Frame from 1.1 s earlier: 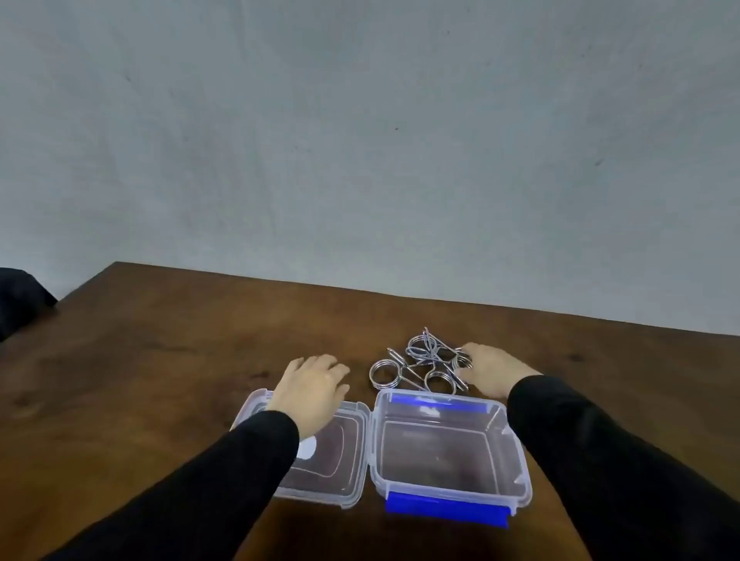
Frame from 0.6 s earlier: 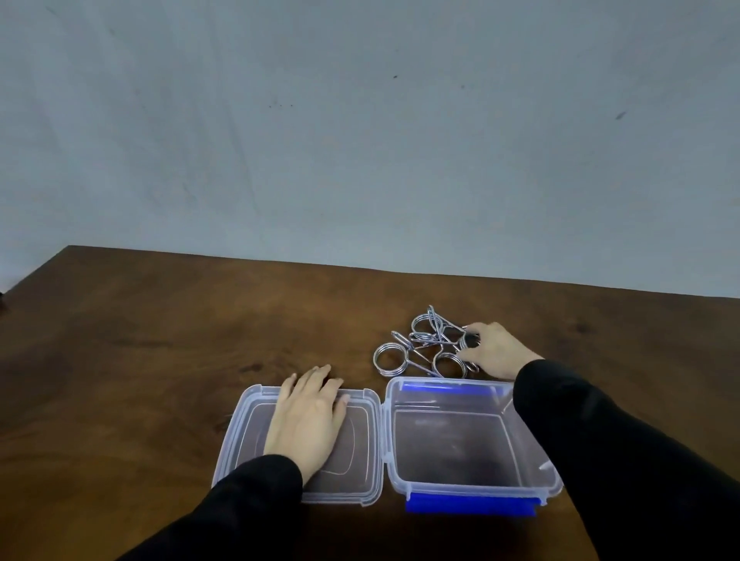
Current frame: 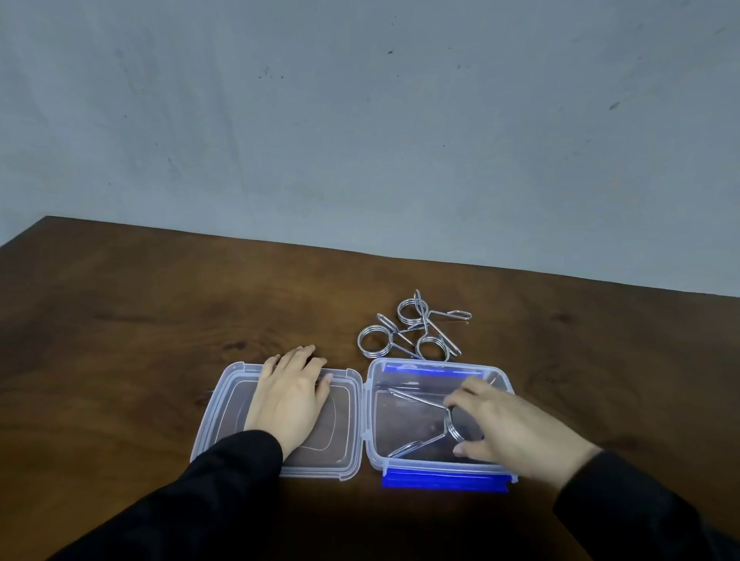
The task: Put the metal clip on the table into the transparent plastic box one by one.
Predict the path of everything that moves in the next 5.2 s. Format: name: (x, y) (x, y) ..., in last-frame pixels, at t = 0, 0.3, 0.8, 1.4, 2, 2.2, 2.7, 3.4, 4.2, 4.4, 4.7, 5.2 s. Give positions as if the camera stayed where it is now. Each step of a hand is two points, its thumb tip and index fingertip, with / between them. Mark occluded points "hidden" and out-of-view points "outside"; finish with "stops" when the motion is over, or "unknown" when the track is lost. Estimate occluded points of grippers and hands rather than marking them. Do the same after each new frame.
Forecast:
metal spring clip: (429, 317) (429, 317) (429, 317) (433, 317) (443, 361) (424, 413) (417, 425) stops
metal spring clip: (423, 338) (423, 338) (423, 338) (423, 338) (423, 338) (423, 338) (423, 338) (434, 329) (451, 422) (468, 433) stops
metal spring clip: (387, 341) (387, 341) (387, 341) (387, 341) (387, 341) (387, 341) (387, 341) (387, 341) (387, 341) (387, 341) (384, 339) (412, 306)
right hand: (451, 447)/(439, 402) (440, 400)/(442, 386) (435, 315)/(430, 291) (437, 337)/(440, 313) (452, 374)/(447, 358) (428, 426)/(426, 404) (427, 338)/(436, 326) (421, 327)/(435, 342) (445, 437)/(430, 424) (457, 389)/(459, 399) (399, 351)/(396, 318) (408, 317)/(413, 306)

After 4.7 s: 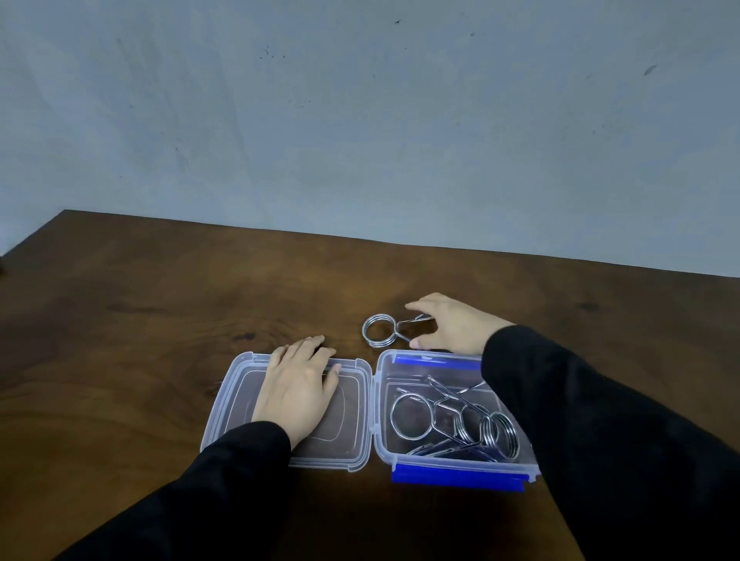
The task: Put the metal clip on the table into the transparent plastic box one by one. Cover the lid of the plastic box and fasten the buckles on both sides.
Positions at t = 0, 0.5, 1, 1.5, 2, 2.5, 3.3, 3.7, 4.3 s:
metal spring clip: (394, 330) (423, 295) (437, 416) (433, 418) (437, 426) hidden hidden hidden hidden
transparent plastic lid: (291, 411) (291, 411) (291, 411) (291, 411) (277, 402) (411, 372) (448, 404) (457, 407) (451, 404)
transparent plastic box with blue buckles: (457, 418) (457, 418) (457, 418) (457, 418) (457, 418) (464, 442) (445, 421) stops
left hand: (333, 362)/(330, 354) (333, 364)/(329, 354) (335, 364)/(332, 351) (339, 479)/(333, 466) (304, 455)/(316, 455) (538, 387)/(503, 388) (403, 360)/(380, 331) (480, 470)/(465, 398) (422, 502)/(441, 429)
right hand: (410, 342)/(407, 308) (418, 307)/(424, 295) (436, 435)/(430, 391) (448, 431)/(432, 414) (474, 409)/(456, 396) (493, 420)/(500, 410) (527, 395)/(521, 373) (483, 358)/(485, 333) (452, 355)/(464, 354)

